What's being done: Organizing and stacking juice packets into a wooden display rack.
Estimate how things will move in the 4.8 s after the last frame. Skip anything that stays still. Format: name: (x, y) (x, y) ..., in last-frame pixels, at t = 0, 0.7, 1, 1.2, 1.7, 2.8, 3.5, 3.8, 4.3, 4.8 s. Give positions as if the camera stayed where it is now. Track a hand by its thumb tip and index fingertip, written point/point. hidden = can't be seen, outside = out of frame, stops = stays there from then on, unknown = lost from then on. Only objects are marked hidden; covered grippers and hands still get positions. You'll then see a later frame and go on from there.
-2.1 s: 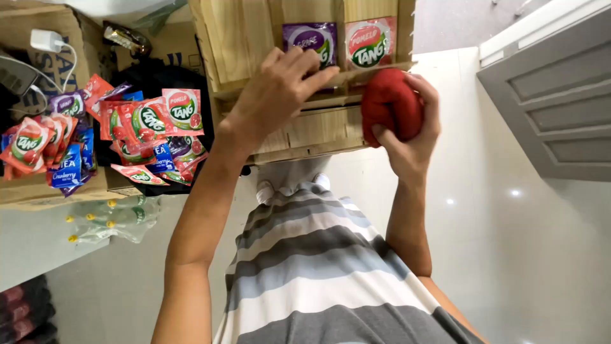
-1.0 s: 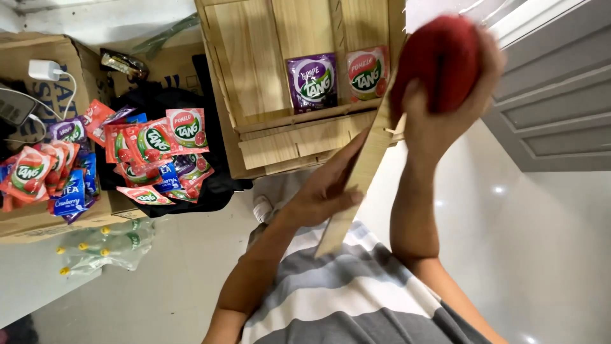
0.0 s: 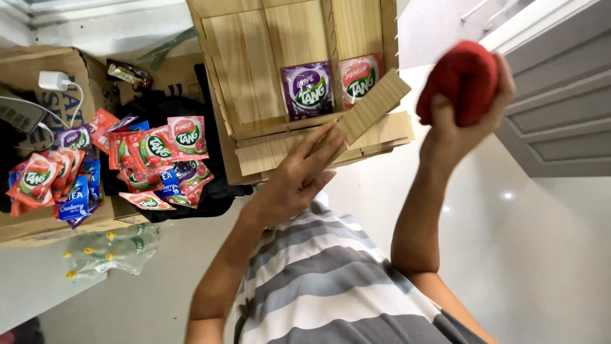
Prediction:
rolled red cloth: (460, 84) (394, 177) (367, 230) (381, 209) (433, 160) (327, 111) (282, 195) (232, 212) (244, 177) (350, 201)
notched wooden divider slat: (336, 139) (316, 193) (321, 195) (288, 177) (334, 144) (327, 156) stops
purple grape Tang packet: (307, 91) (307, 91) (307, 91) (307, 91) (307, 91) (286, 124) (250, 195) (201, 203) (148, 171) (181, 182)
left hand: (334, 177)/(343, 137) (325, 148)/(334, 137) (323, 147)/(331, 135) (358, 202)/(360, 179) (316, 158)/(335, 140) (269, 145)/(282, 107) (245, 170)/(240, 156) (155, 191)/(225, 164) (170, 167)/(129, 152) (258, 150)/(250, 127)
right hand: (438, 104)/(490, 63) (397, 196)/(392, 152) (380, 238)/(349, 219) (398, 221)/(360, 197) (435, 184)/(423, 136) (317, 133)/(337, 94) (273, 219)/(288, 169) (236, 221)/(247, 190) (249, 193)/(241, 156) (340, 218)/(358, 186)

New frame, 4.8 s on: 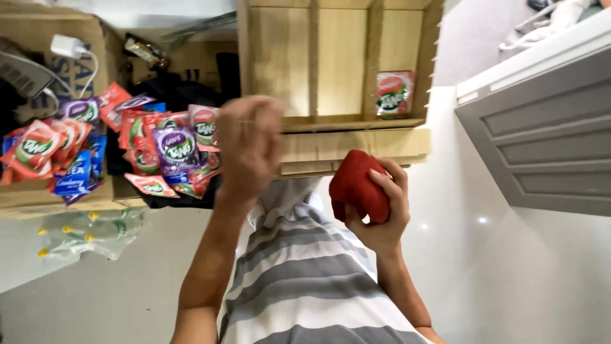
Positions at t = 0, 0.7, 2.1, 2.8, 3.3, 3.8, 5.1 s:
rolled red cloth: (360, 187) (452, 126) (280, 180) (310, 186) (360, 169) (380, 164) (413, 163)
notched wooden divider slat: (336, 146) (336, 146) (336, 146) (336, 146) (336, 146) (336, 146) (346, 99)
pink pomelo Tang packet: (394, 94) (403, 78) (269, 146) (253, 98) (298, 113) (302, 89) (302, 89)
left hand: (277, 126)/(275, 102) (391, 85)/(387, 69) (227, 147)/(281, 120) (275, 108)/(258, 66) (285, 117)/(296, 111) (287, 125)/(299, 105) (290, 96)/(307, 85)
right hand: (346, 204)/(371, 172) (428, 137)/(480, 110) (271, 197)/(292, 164) (299, 203)/(315, 162) (353, 185)/(370, 143) (371, 179)/(388, 139) (402, 176)/(429, 140)

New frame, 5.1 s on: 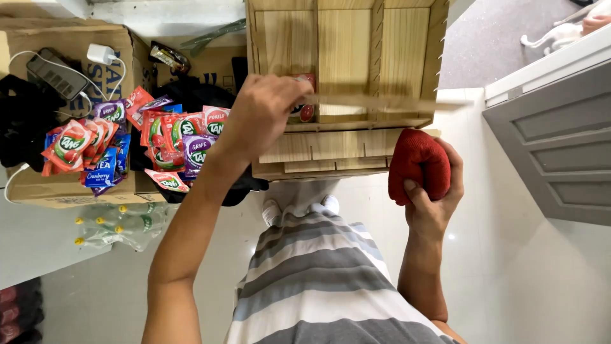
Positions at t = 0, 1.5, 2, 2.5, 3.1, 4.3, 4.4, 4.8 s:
rolled red cloth: (419, 166) (425, 168) (424, 167) (429, 168) (424, 167) (426, 166) (425, 167) (435, 166)
notched wooden divider slat: (348, 100) (341, 101) (343, 98) (347, 91) (358, 87) (345, 98) (361, 89) (393, 53)
left hand: (291, 99)/(307, 88) (296, 107)/(308, 97) (313, 98)/(305, 81) (307, 96)/(313, 87) (321, 94)/(330, 82) (386, 90)/(372, 108) (392, 80)/(379, 99) (351, 70)/(359, 30)
right hand: (408, 180)/(437, 142) (414, 183)/(443, 144) (414, 182)/(442, 143) (417, 181)/(445, 144) (414, 182)/(441, 143) (415, 180)/(445, 144) (416, 180)/(446, 144) (424, 179)/(455, 145)

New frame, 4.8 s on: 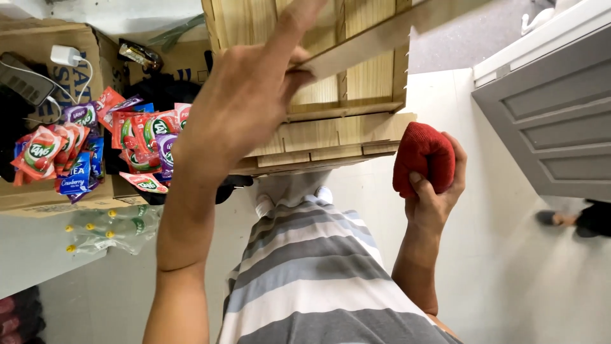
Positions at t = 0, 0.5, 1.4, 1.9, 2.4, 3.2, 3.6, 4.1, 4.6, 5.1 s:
notched wooden divider slat: (358, 48) (324, 79) (322, 86) (322, 83) (320, 84) (322, 88) (322, 89) (320, 89) (318, 90) (308, 101)
left hand: (316, 67)/(321, 23) (290, 71)/(320, 63) (283, 89)/(303, 78) (281, 93)/(310, 76) (282, 91)/(309, 77) (284, 99)/(313, 84) (282, 102)/(314, 85) (282, 96)/(311, 82) (295, 104)/(308, 80) (255, 65)/(251, 51)

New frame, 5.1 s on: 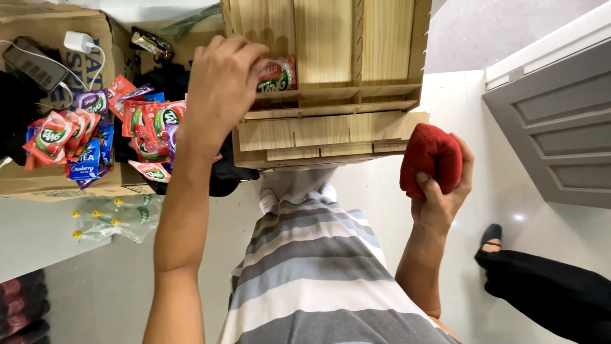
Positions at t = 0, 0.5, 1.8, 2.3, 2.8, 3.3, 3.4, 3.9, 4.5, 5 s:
rolled red cloth: (431, 160) (428, 160) (296, 88) (294, 87) (341, 45) (270, 65) (276, 68) (287, 61) (341, 65) (403, 22)
pink pomelo Tang packet: (274, 75) (280, 80) (151, 147) (208, 140) (202, 156) (247, 152) (248, 154) (260, 161) (271, 156) (276, 156)
left hand: (270, 62)/(266, 48) (259, 70)/(260, 64) (186, 124)/(191, 114) (256, 113)/(246, 110) (241, 121)/(216, 96) (282, 123)/(247, 84) (282, 123)/(249, 87) (279, 125)/(253, 90) (279, 121)/(254, 88) (279, 121)/(253, 95)
right hand: (419, 176)/(451, 137) (416, 175)/(448, 137) (299, 110)/(295, 63) (295, 109)/(295, 66) (338, 70)/(347, 20) (279, 81)/(274, 26) (291, 95)/(274, 45) (289, 91)/(279, 38) (349, 83)/(342, 35) (404, 46)/(412, 4)

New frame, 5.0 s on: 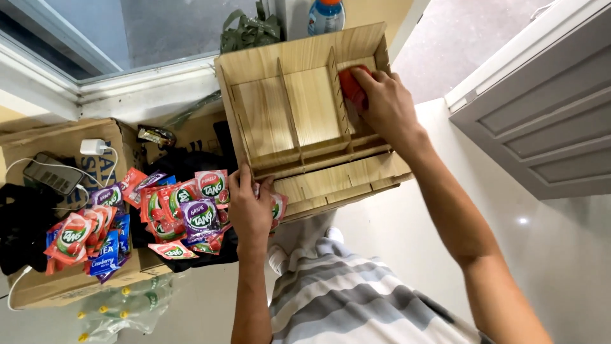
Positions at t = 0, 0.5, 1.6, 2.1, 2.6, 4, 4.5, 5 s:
rolled red cloth: (354, 85) (348, 152) (182, 221) (257, 243) (317, 229) (328, 208) (334, 206) (339, 206)
pink pomelo Tang packet: (275, 206) (273, 211) (198, 235) (212, 199) (274, 159) stops
pink pomelo Tang packet: (213, 187) (213, 187) (213, 187) (213, 187) (213, 187) (208, 174) (152, 147) (182, 135)
left hand: (271, 178)/(245, 161) (271, 178)/(247, 160) (174, 237)/(181, 220) (174, 213)/(167, 194) (262, 159)/(261, 152) (227, 205)/(209, 173) (134, 159)/(133, 151) (173, 144)/(160, 130)
right hand: (360, 101)/(358, 72) (340, 170)/(353, 135) (178, 243)/(182, 206) (262, 258)/(255, 223) (315, 245)/(319, 207) (326, 226)/(327, 188) (331, 223)/(334, 187) (334, 223)/(340, 186)

